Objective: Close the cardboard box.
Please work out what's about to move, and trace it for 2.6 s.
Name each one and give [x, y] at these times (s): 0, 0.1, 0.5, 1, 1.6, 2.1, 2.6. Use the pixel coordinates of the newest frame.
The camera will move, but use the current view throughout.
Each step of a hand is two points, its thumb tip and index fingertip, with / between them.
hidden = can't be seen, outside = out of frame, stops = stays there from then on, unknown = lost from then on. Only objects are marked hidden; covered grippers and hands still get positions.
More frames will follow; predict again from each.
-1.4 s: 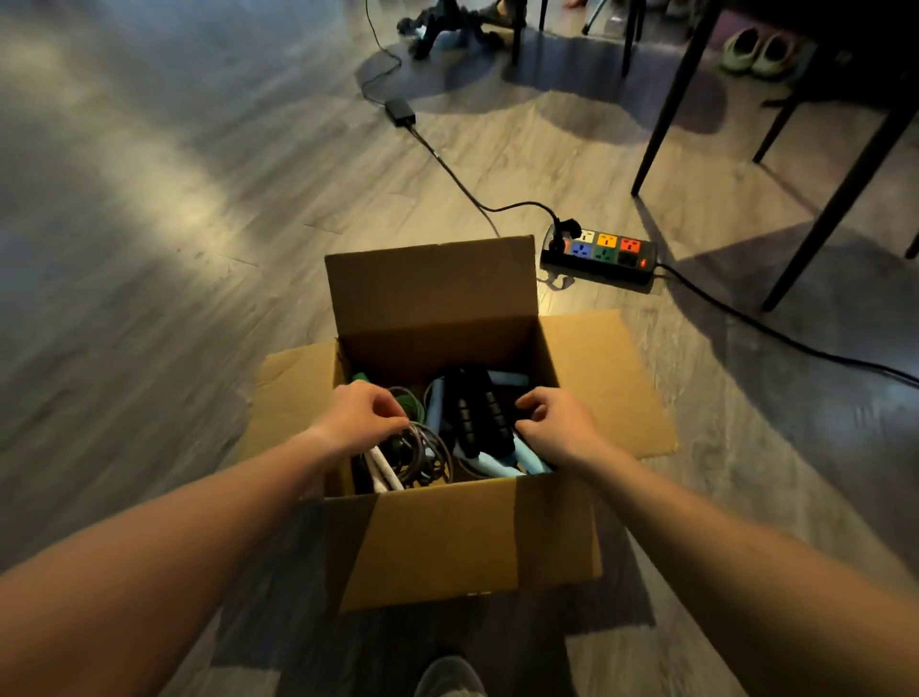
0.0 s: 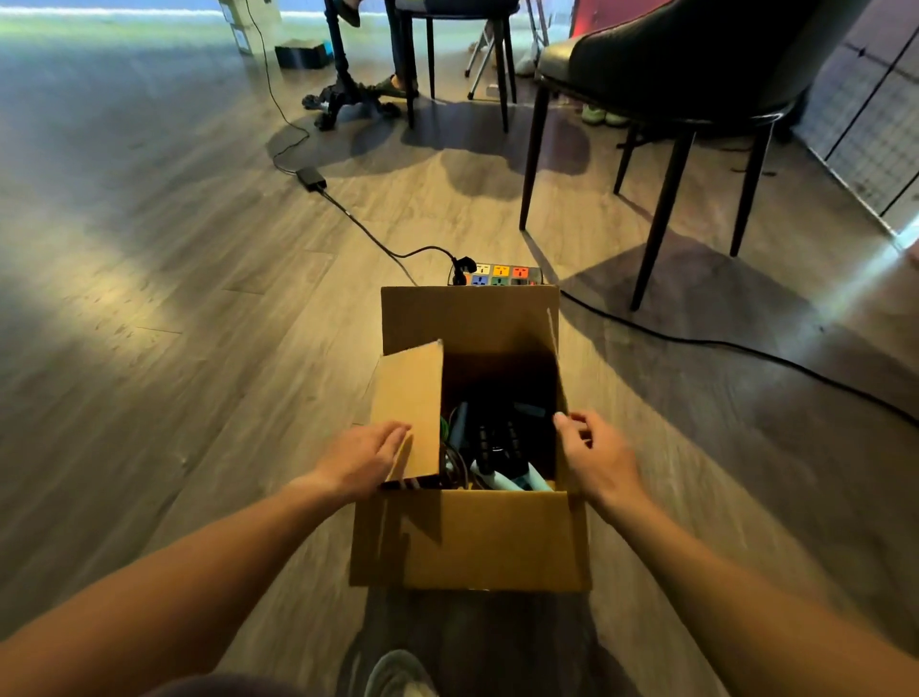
cardboard box: [471, 443] [472, 441] [470, 442] [471, 418] [467, 409] [472, 433] [469, 431]
left hand: [400, 434]/[411, 423] [383, 467]/[406, 443] [357, 507]/[394, 467] [374, 469]/[377, 427] [440, 322]/[392, 273] [420, 406]/[415, 384] [427, 510]/[419, 405]
right hand: [559, 415]/[560, 421] [543, 422]/[553, 418] [594, 507]/[547, 452] [554, 460]/[574, 427] [548, 461]/[572, 439] [545, 460]/[576, 403] [508, 444]/[539, 406]

